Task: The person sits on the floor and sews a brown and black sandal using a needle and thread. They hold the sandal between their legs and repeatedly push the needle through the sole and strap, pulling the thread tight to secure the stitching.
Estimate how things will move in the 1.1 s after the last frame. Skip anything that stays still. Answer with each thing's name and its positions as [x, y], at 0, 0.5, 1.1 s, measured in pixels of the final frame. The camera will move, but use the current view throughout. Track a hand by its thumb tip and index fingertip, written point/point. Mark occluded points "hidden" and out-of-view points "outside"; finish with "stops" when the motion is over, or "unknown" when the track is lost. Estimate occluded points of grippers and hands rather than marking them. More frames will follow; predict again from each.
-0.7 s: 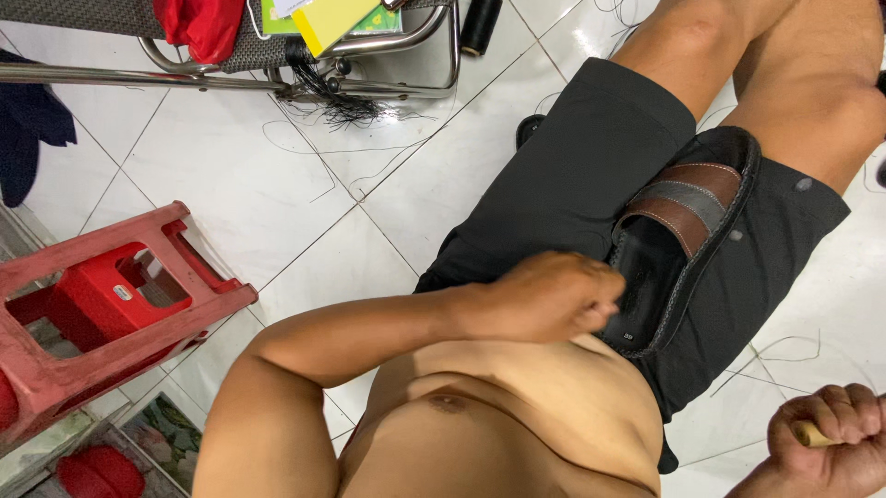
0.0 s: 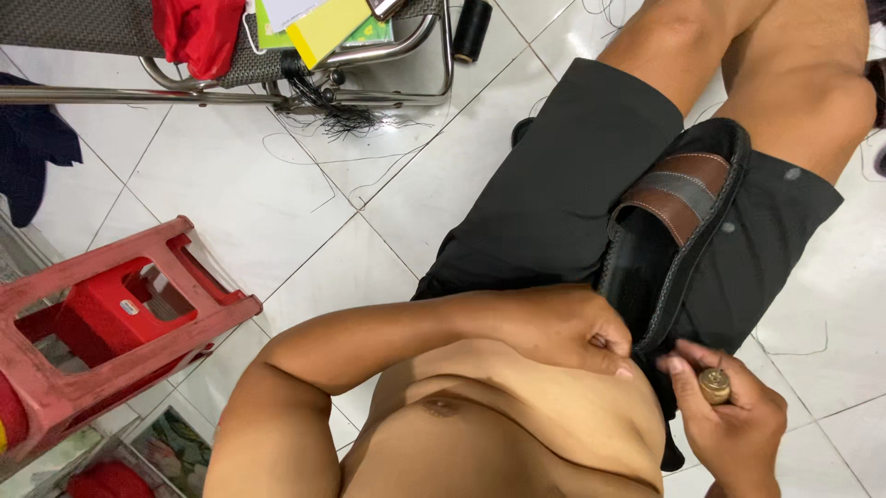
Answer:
wooden-handled sewing awl: [714, 385] [708, 392] [709, 367]
left hand: [626, 377]/[584, 364] [633, 361]/[620, 321] [636, 370]/[669, 330]
right hand: [675, 356]/[682, 341] [657, 371]/[651, 358] [664, 367]/[657, 359]

